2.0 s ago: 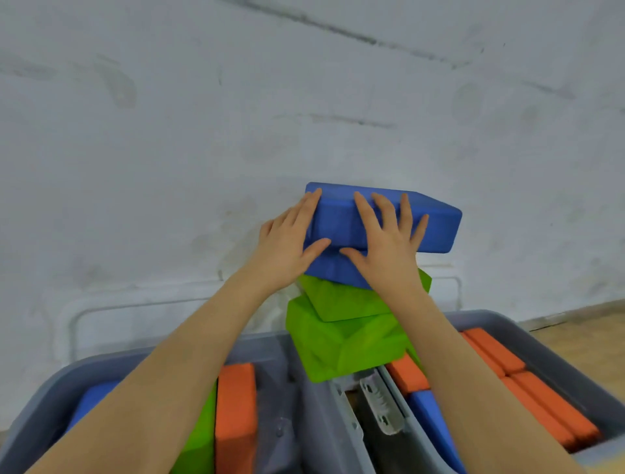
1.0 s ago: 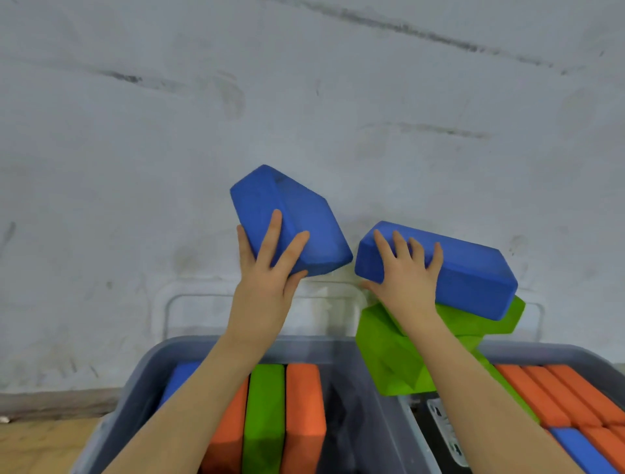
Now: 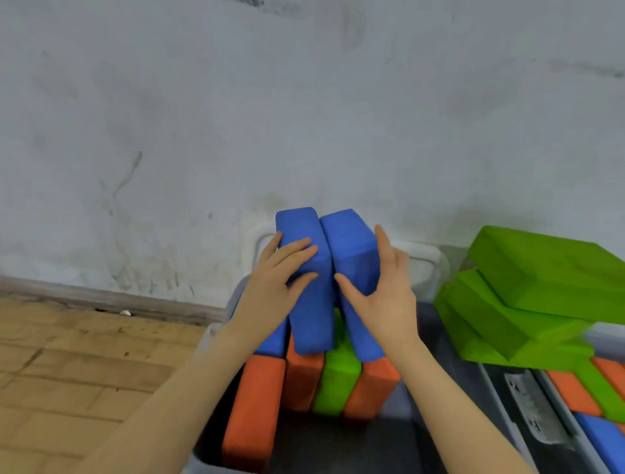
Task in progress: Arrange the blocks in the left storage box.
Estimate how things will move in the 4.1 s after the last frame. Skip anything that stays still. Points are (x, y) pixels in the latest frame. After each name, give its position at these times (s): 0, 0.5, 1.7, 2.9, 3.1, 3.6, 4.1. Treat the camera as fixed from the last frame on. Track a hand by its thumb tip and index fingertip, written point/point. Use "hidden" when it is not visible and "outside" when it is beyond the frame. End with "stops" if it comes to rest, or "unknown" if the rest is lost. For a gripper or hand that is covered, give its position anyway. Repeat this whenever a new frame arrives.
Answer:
blue foam block: (307, 279) (324, 281) (344, 386) (292, 413) (295, 414) (303, 413) (312, 415)
blue foam block: (355, 279) (382, 286) (411, 398) (337, 428) (335, 425) (345, 425) (351, 423)
left hand: (312, 270)/(311, 245) (338, 288)/(330, 243) (371, 420)/(347, 363) (304, 414)/(293, 371) (308, 416)/(296, 371) (323, 421)/(303, 364) (327, 416)/(314, 371)
right hand: (339, 273)/(380, 222) (357, 303)/(368, 257) (372, 442)/(393, 383) (329, 405)/(333, 366) (327, 399)/(339, 360) (339, 401)/(344, 372) (330, 423)/(343, 377)

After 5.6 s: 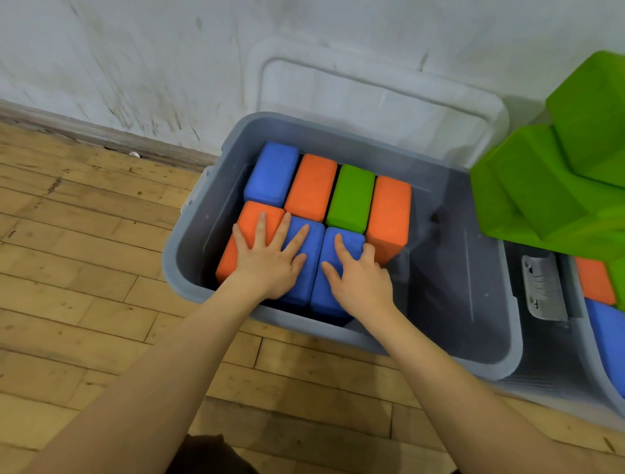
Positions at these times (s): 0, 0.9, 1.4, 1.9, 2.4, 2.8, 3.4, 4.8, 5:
blue foam block: (336, 271) (356, 299) stops
green foam block: (589, 117) (589, 117) (593, 144) (610, 65) (482, 43) (437, 143) (364, 84) (447, 264) (437, 268)
green foam block: (552, 191) (552, 191) (552, 191) (552, 191) (618, 167) (605, 173) (529, 41) (482, 271) (458, 276)
left hand: (305, 252)/(306, 220) (535, 155)/(524, 103) outside outside outside (530, 173)/(557, 135) (438, 103)/(441, 49) (469, 292)/(457, 237) (444, 308)/(438, 260)
right hand: (324, 261)/(340, 230) (609, 159)/outside (618, 179)/outside outside (540, 211)/(594, 150) (534, 234)/(565, 178) (570, 54)/outside (481, 292)/(500, 248) (446, 323)/(461, 285)

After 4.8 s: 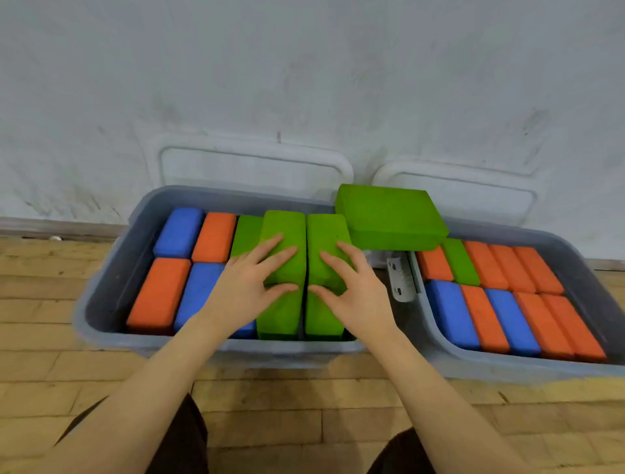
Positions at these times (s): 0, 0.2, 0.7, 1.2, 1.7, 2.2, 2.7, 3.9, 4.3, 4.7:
green foam block: (282, 272) (283, 277) (283, 300) (282, 300) (281, 301) (294, 278) stops
green foam block: (327, 274) (324, 283) (315, 301) (315, 301) (314, 303) (315, 312) stops
green foam block: (391, 217) (391, 217) (391, 217) (391, 217) (391, 217) (393, 215) (392, 211) (323, 224) (316, 236) (316, 236)
left hand: (297, 287)/(294, 253) (295, 304)/(293, 272) (290, 318)/(286, 300) (289, 306)/(288, 279) (289, 303)/(287, 278) (350, 240)/(337, 213) (361, 225)/(356, 198) (321, 244)/(310, 233) (313, 262)/(309, 252) (294, 246)/(288, 239)
right hand: (309, 286)/(320, 254) (307, 317)/(315, 287) (307, 325)/(309, 308) (294, 331)/(303, 287) (300, 319)/(303, 292) (376, 248)/(381, 209) (377, 232)/(380, 208) (329, 249)/(332, 230) (323, 268)/(327, 251) (308, 239)/(313, 227)

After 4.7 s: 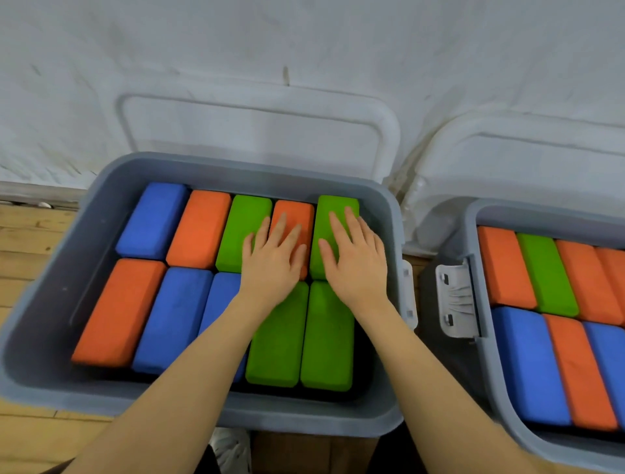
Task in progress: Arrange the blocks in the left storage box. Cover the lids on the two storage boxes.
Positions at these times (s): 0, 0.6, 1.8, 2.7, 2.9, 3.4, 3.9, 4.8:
green foam block: (335, 233) (331, 245) (331, 245) (331, 245) (331, 245) hidden hidden hidden
white plastic box lid: (252, 127) (252, 127) (252, 127) outside (238, 5) (254, 328) (215, 322) (224, 304)
left hand: (303, 247)/(298, 231) (299, 258)/(294, 233) (265, 120)/(263, 90) outside unknown
right hand: (323, 240)/(333, 218) (319, 255)/(330, 228) (316, 135)/(328, 107) outside outside (383, 130)/(377, 96) (329, 196)/(329, 186) (331, 259)/(348, 221)

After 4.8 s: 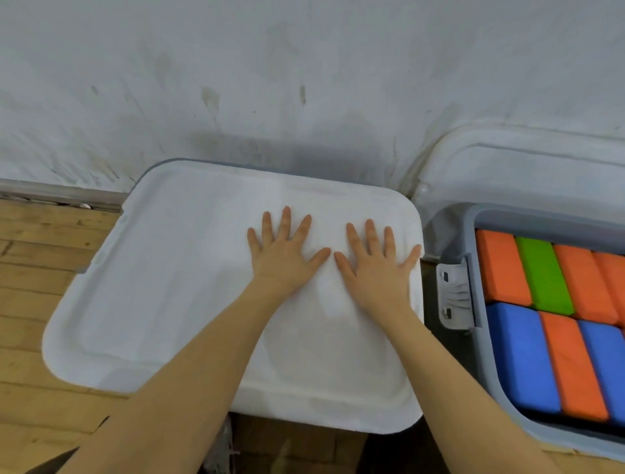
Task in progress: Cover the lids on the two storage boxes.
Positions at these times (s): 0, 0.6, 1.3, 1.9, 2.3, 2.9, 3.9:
white plastic box lid: (244, 288) (234, 275) stops
left hand: (327, 247)/(307, 212) (325, 252)/(313, 221) (363, 292)/(353, 256) (358, 290)/(353, 256) (308, 260)/(306, 232) (121, 233)/(108, 207) (109, 231)/(101, 207)
right hand: (339, 253)/(355, 219) (385, 272)/(406, 256) (388, 279)/(408, 276) (393, 288)/(404, 265) (358, 266)/(367, 243) (154, 236)/(167, 217) (150, 240)/(161, 208)

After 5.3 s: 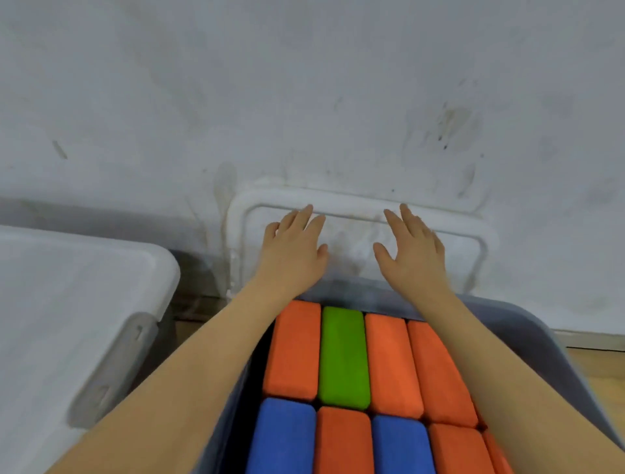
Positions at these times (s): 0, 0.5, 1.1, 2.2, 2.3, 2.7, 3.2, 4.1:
white plastic box lid: (361, 242) (369, 249) (393, 195) (459, 379) (445, 394) (434, 436) (435, 448) (429, 451)
left hand: (323, 241)/(320, 208) (336, 239)/(333, 207) (353, 135)/(359, 100) (390, 186)/(389, 178) (386, 218)/(384, 212) (367, 275)/(359, 273) (328, 335)/(314, 296) (243, 373)/(219, 333)
right hand: (377, 242)/(389, 208) (385, 239)/(393, 216) (434, 161)/(445, 130) (490, 201)/(469, 188) (468, 234)/(454, 220) (390, 331)/(401, 300) (383, 338)/(392, 312) (286, 370)/(303, 332)

